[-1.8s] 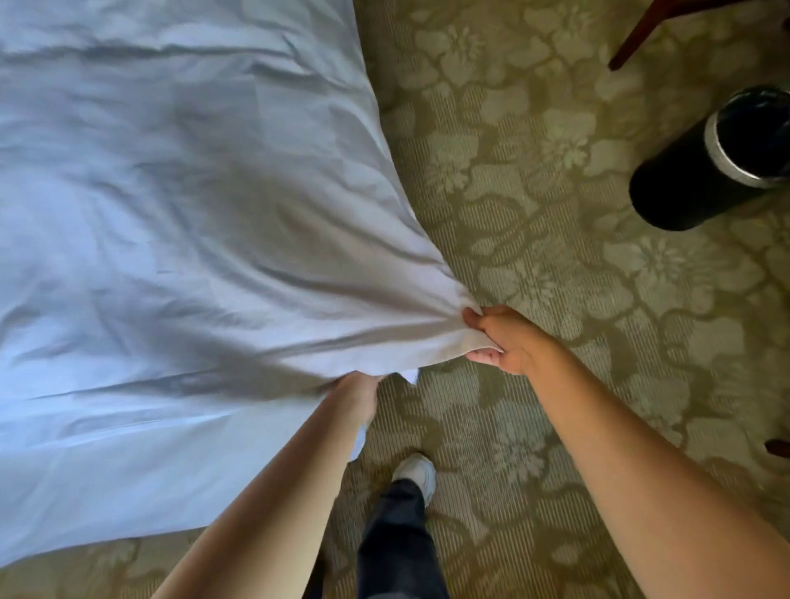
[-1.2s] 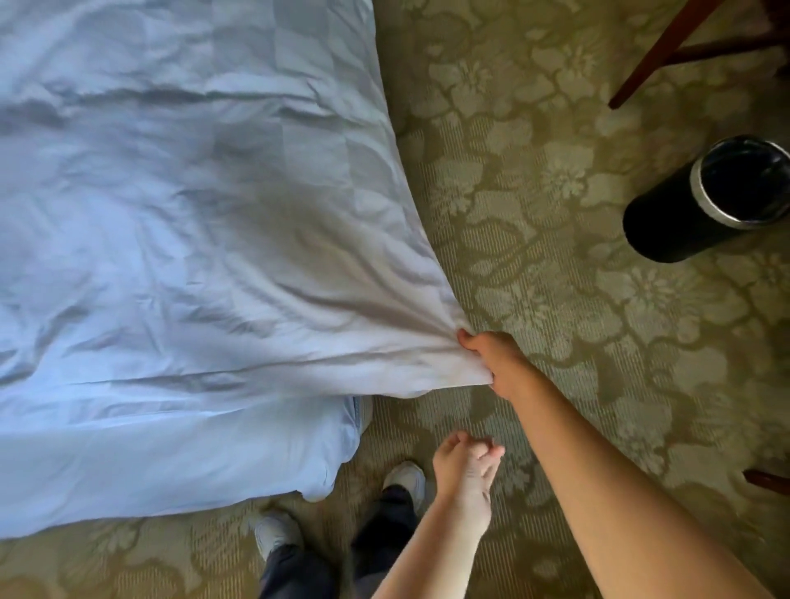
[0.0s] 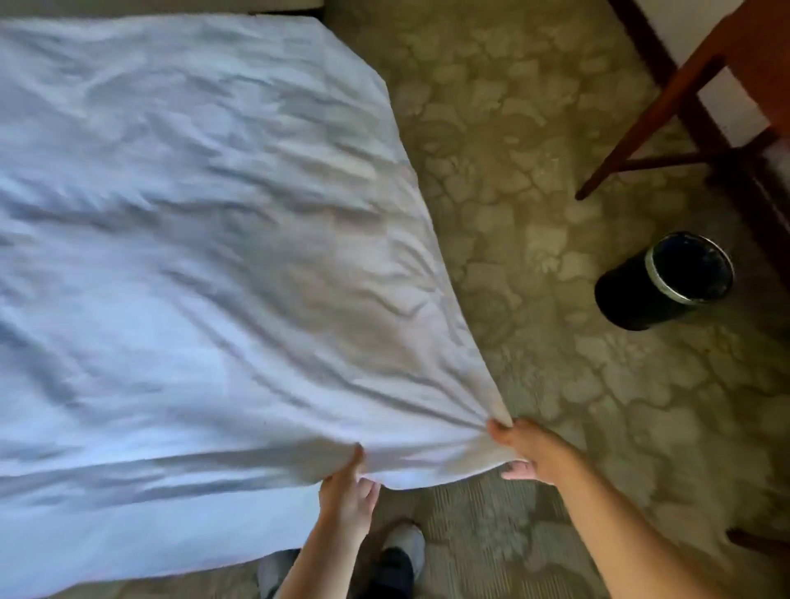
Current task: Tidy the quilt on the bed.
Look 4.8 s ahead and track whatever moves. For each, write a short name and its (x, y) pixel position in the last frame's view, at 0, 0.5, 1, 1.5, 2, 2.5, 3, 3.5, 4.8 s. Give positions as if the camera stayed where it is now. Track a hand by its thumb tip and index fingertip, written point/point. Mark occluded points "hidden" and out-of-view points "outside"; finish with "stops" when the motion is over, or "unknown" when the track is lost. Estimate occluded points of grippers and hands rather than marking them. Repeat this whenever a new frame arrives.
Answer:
white quilt: (197, 247) (120, 243) outside outside outside outside outside outside outside
left hand: (366, 435)/(363, 450) (204, 456)/(209, 468) (243, 274)/(244, 325) outside/(0, 143) outside outside outside outside outside
right hand: (482, 414)/(487, 421) (512, 391)/(501, 387) (329, 281)/(316, 265) outside outside outside outside outside outside

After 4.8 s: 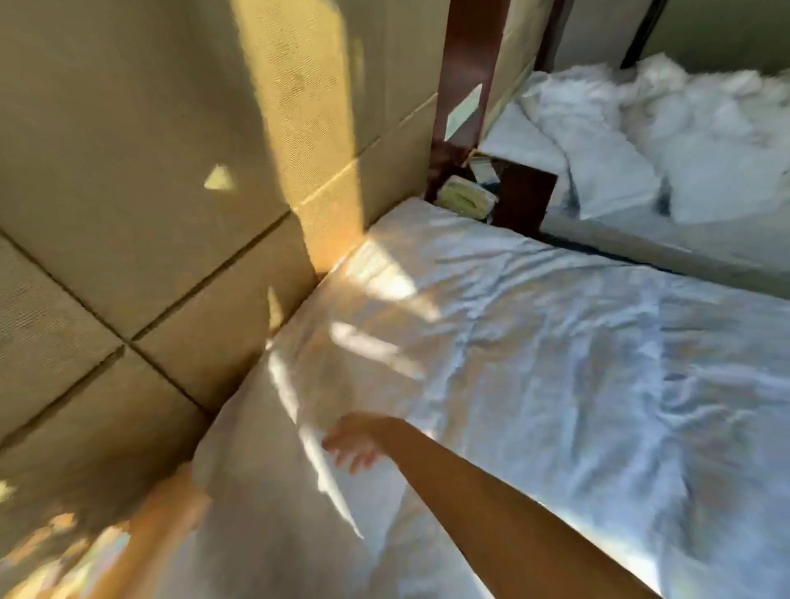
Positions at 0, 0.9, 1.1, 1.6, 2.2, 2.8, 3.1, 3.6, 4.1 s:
white quilt: (543, 395) (580, 475) stops
left hand: (231, 466)/(204, 455) outside outside unknown
right hand: (327, 437)/(329, 449) outside unknown

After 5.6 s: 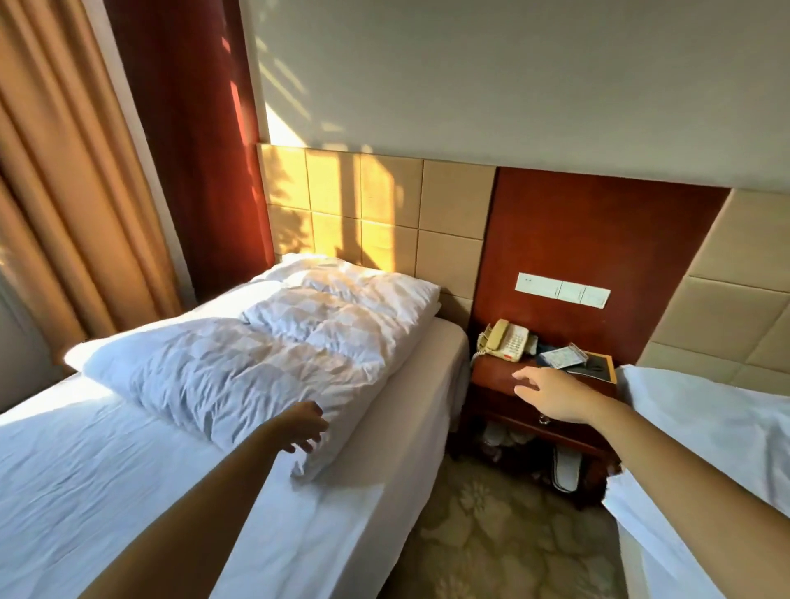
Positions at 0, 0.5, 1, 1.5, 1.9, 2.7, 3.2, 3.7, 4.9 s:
white quilt: (272, 346) (272, 346) (272, 346) (326, 329) (339, 324) (335, 312) (295, 355) (280, 368) (302, 350)
left hand: (323, 427)/(322, 419) (387, 336)/(374, 336) (374, 307)/(359, 305) (400, 314)/(390, 313) (410, 311)/(395, 306) (331, 330)/(307, 337) (308, 379)/(285, 389) (284, 455)/(251, 497) (290, 461)/(287, 462)
right hand: (513, 386)/(511, 374) (513, 293)/(508, 296) (429, 279)/(425, 276) (411, 301)/(407, 302) (409, 304)/(410, 303) (354, 304)/(343, 298) (325, 368)/(315, 367) (281, 428)/(266, 428) (322, 364)/(309, 362)

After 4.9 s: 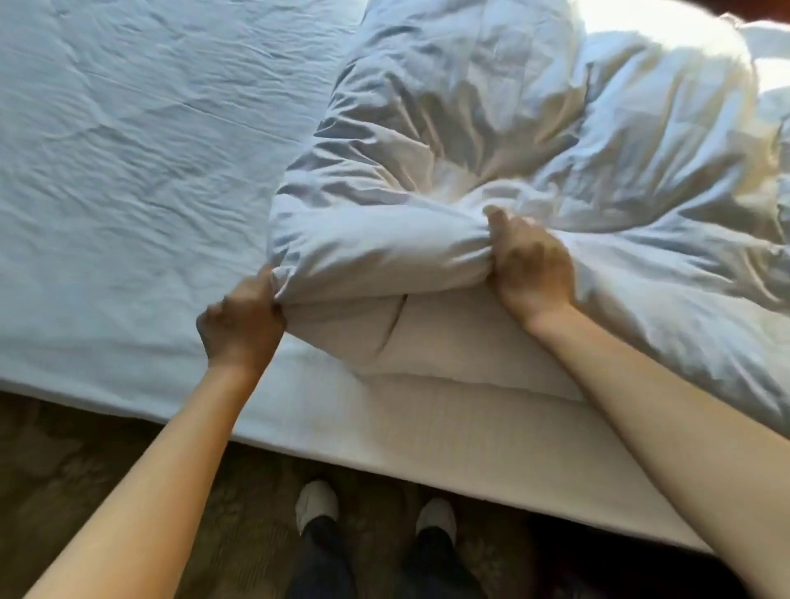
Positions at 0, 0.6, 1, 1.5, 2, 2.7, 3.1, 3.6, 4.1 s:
white quilt: (555, 185) (566, 216) (566, 216) (676, 262) (693, 245) (628, 184) (621, 174) (648, 147) (643, 135)
left hand: (256, 283)/(265, 278) (325, 249)/(324, 214) (453, 292)/(439, 258) (747, 446)/(760, 358) outside/(784, 339) (645, 219)/(646, 143) (627, 194)/(592, 177) (685, 145)/(660, 123) (704, 72)/(680, 33)
right hand: (510, 240)/(495, 206) (527, 297)/(520, 260) (599, 340)/(605, 306) outside outside (728, 188)/(782, 164) (768, 176)/(769, 186) outside (749, 78)/(771, 55)

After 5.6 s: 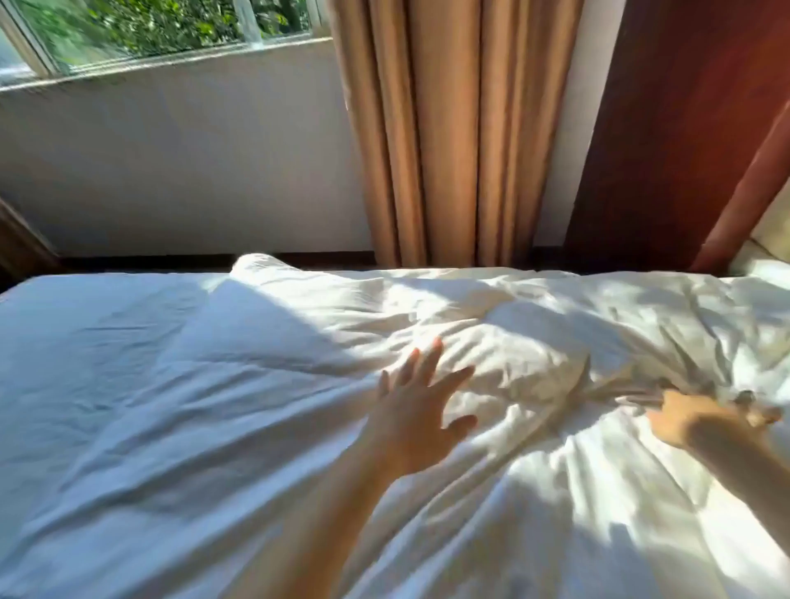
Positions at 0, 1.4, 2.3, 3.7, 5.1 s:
white quilt: (494, 432) (322, 372) (306, 431) outside outside
left hand: (473, 413)/(469, 355) (277, 337)/(253, 306) (210, 483)/(233, 441) outside unknown
right hand: (609, 404)/(642, 378) (294, 317)/(304, 293) (272, 451)/(287, 429) outside unknown

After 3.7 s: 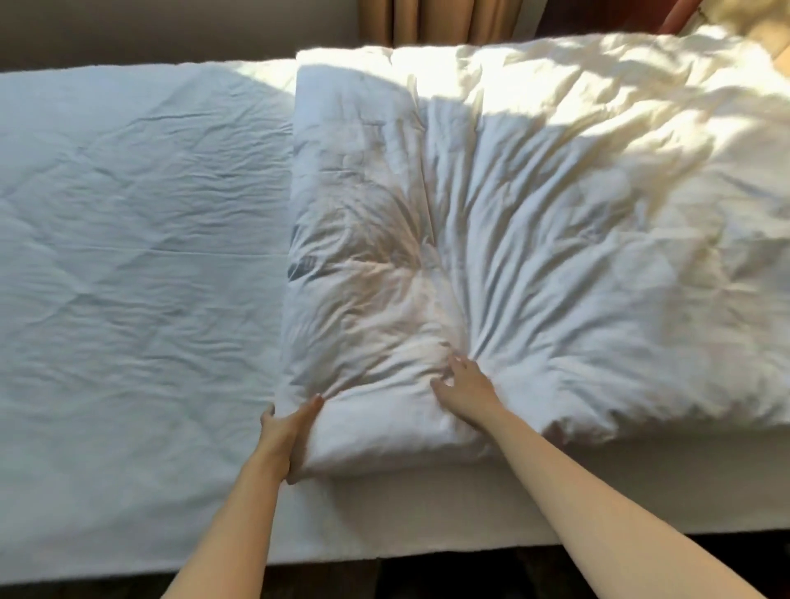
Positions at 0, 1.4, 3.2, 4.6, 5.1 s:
white quilt: (531, 247) outside (722, 212) hidden hidden
left hand: (332, 392)/(287, 405) outside (605, 267)/(576, 307) unknown
right hand: (433, 373)/(445, 354) outside outside unknown

